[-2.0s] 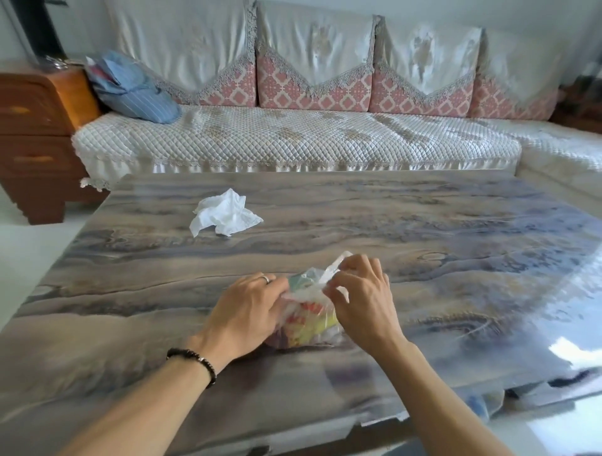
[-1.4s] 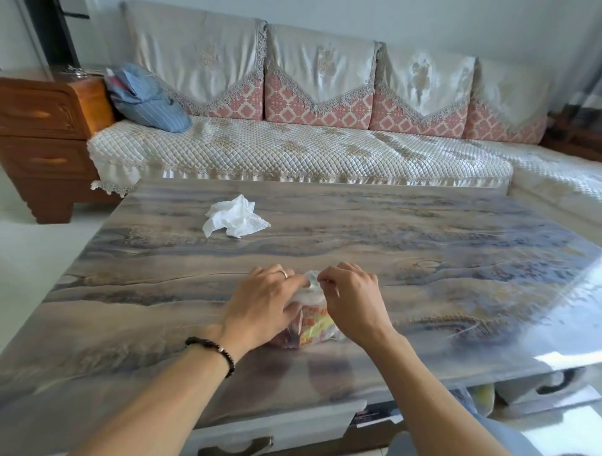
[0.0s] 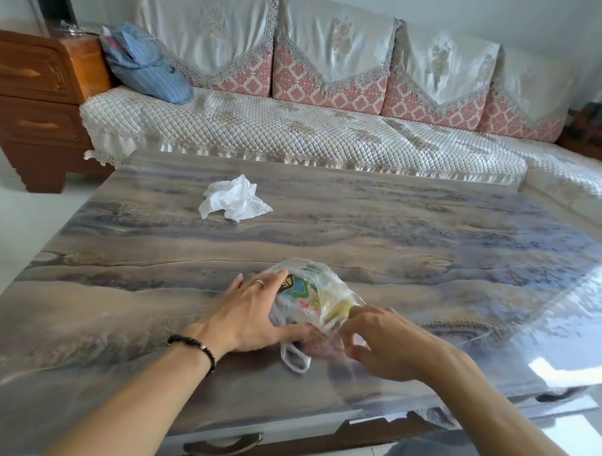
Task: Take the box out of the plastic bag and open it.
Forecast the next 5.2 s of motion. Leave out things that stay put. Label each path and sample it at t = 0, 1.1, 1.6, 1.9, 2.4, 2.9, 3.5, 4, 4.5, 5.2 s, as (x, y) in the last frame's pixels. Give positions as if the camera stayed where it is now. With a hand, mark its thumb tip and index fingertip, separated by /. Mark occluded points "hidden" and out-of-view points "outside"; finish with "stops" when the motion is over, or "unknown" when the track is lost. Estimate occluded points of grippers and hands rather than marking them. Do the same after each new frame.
clear plastic bag with red print: (313, 308) (325, 326) (331, 325) (311, 289) (271, 236) (268, 207) (233, 210) stops
cardboard box tray: (312, 306) (318, 320) (325, 312) (318, 246) (341, 228) (332, 270) (287, 304) (281, 292) (278, 292) (277, 299)
printed cardboard box lid: (310, 297) (315, 314) (325, 306) (317, 244) (342, 221) (333, 263) (287, 294) (282, 281) (300, 251) (326, 254)
left hand: (310, 330)/(287, 264) (286, 330)/(291, 263) (318, 354)/(288, 262) (296, 292)/(276, 251) (301, 278)/(292, 244) (291, 248)/(287, 222) (284, 327)/(265, 250) (282, 310)/(252, 240) (282, 320)/(254, 248) (281, 330)/(254, 251)
right hand: (339, 337)/(336, 340) (296, 334)/(292, 300) (303, 286)/(316, 286) (325, 221)/(326, 235) (369, 209)/(365, 219) (350, 244)/(347, 254) (305, 280)/(322, 282) (281, 308)/(291, 259) (303, 260)/(308, 261) (358, 244)/(351, 259)

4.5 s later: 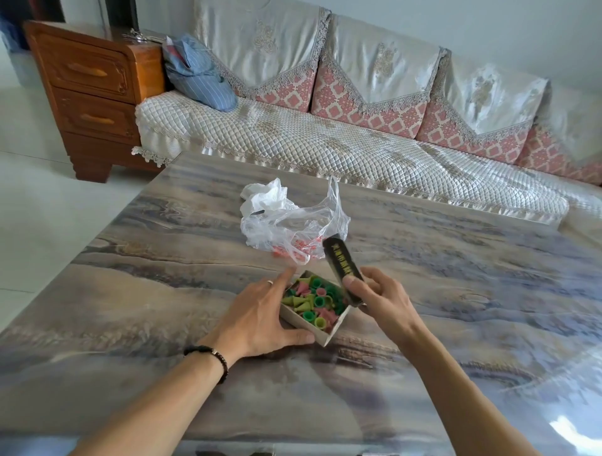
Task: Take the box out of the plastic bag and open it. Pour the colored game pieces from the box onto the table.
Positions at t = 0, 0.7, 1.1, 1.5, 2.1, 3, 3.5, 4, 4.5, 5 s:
cardboard box tray: (315, 307) (315, 315) (310, 321) (293, 328) (303, 323) (289, 323) (292, 325) (307, 315) (294, 322) (293, 321)
printed cardboard box lid: (342, 269) (363, 274) (344, 250) stops
colored cone game pieces: (314, 303) (314, 303) (314, 303) (297, 320) (301, 315) (292, 308) (289, 307) (308, 310) (300, 310) (297, 314)
left hand: (318, 337)/(294, 260) (317, 348)/(296, 263) (312, 359)/(298, 269) (311, 360)/(293, 264) (313, 352)/(298, 278) (309, 358)/(282, 266) (310, 352)/(288, 272) stops
right hand: (346, 279)/(348, 280) (397, 269)/(388, 283) (371, 273)/(367, 275) (292, 307)/(294, 296) (313, 267)/(320, 289) (283, 305)/(288, 297) (288, 294)/(306, 302) (342, 257)/(348, 281) (293, 300)/(301, 299) (295, 282)/(312, 302)

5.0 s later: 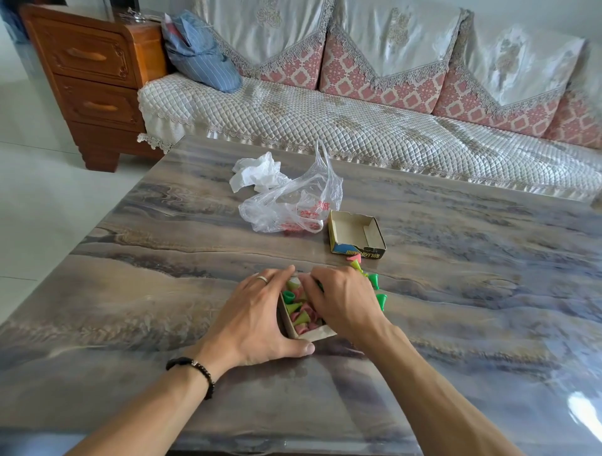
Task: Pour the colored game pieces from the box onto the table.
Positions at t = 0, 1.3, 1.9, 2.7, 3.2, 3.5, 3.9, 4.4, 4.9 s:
cardboard box tray: (301, 312) (297, 311) (313, 306) (298, 306) (298, 306) (302, 306) (316, 302) (299, 306) (299, 307)
colored cone game pieces: (303, 307) (372, 291) (343, 305) (381, 298) (382, 296) (384, 300) (366, 307) (387, 295) (381, 295)
right hand: (303, 270)/(321, 291) (294, 282)/(312, 299) (353, 235)/(371, 273) (291, 300)/(302, 295) (298, 285)/(322, 307) (313, 263)/(333, 295) (358, 252)/(376, 278) (306, 278)/(295, 273) (294, 283)/(311, 304)

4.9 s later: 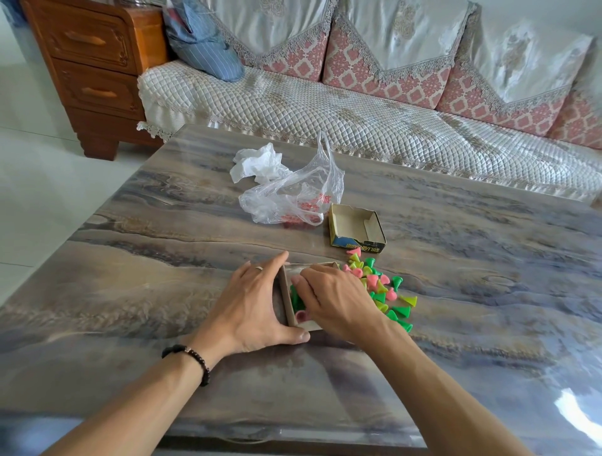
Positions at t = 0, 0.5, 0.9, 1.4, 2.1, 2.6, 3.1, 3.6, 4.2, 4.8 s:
cardboard box tray: (298, 298) (313, 297) (317, 294) (297, 300) (315, 295) (317, 292) (300, 286) (294, 294) (296, 289) (287, 280)
colored cone game pieces: (381, 288) (389, 298) (369, 300) (388, 288) (396, 298) (382, 318) (389, 300) (391, 298) (375, 316) (374, 296)
small white paper slip: (320, 294) (320, 294) (320, 294) (326, 281) (334, 262) (355, 272) (378, 283) stops
left hand: (313, 338)/(288, 247) (314, 334)/(287, 249) (316, 336)/(289, 248) (314, 337)/(289, 250) (316, 336)/(289, 250) (317, 336)/(286, 250) (308, 336)/(283, 251) (306, 338)/(279, 253) (298, 336)/(265, 251) (291, 334)/(265, 254)
right hand: (294, 274)/(310, 295) (330, 231)/(345, 266) (367, 252)/(378, 277) (297, 278)/(314, 290) (338, 228)/(364, 259) (344, 248)/(348, 258) (286, 285)/(307, 302) (289, 268)/(317, 296) (336, 243)/(348, 266) (266, 284)/(300, 310)

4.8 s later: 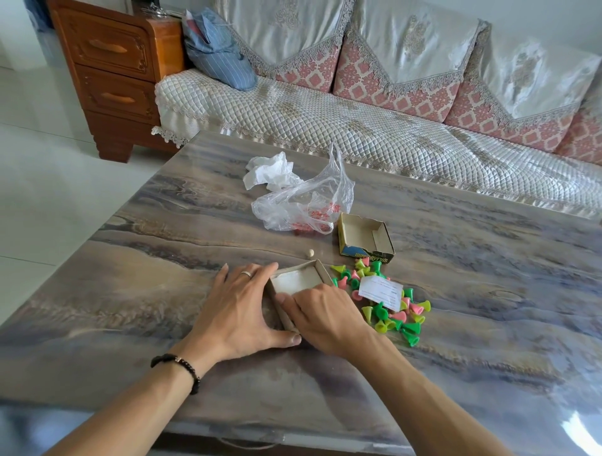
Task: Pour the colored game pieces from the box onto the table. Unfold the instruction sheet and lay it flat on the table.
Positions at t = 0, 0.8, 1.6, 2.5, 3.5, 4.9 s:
cardboard box tray: (298, 287) (301, 299) (301, 298) stops
white printed game sheet: (297, 281) (297, 281) (312, 274) (456, 218) hidden hidden
left hand: (302, 340)/(277, 260) (295, 346)/(270, 254) (296, 339)/(271, 257) (377, 194)/(376, 184) outside/(542, 125) outside
right hand: (278, 289)/(309, 317) (331, 260)/(335, 267) (313, 251)/(321, 263) (410, 176)/(404, 177) outside outside

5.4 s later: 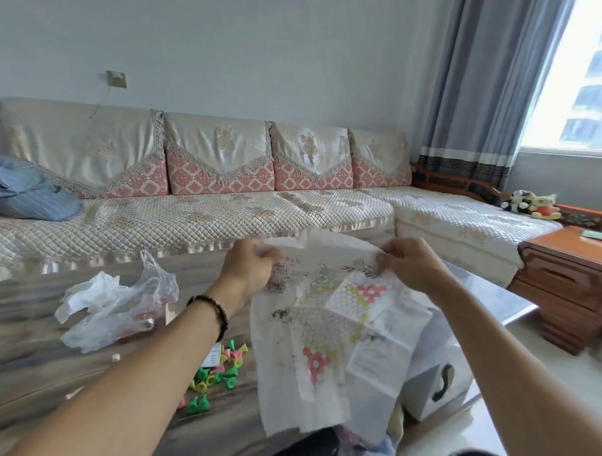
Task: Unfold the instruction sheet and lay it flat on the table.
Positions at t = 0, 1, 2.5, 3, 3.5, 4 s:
white printed game sheet: (334, 334) (310, 335) (311, 331) (307, 333) (308, 332) (305, 323)
left hand: (278, 246)/(280, 257) (251, 302)/(242, 308) (296, 286)/(291, 282) (313, 315)/(290, 288) (315, 319)/(296, 288) (318, 338)/(299, 305)
right hand: (376, 258)/(376, 265) (309, 281)/(306, 284) (307, 282)/(310, 271) (308, 281)/(311, 274) (322, 303)/(324, 286) (326, 299)/(327, 286)

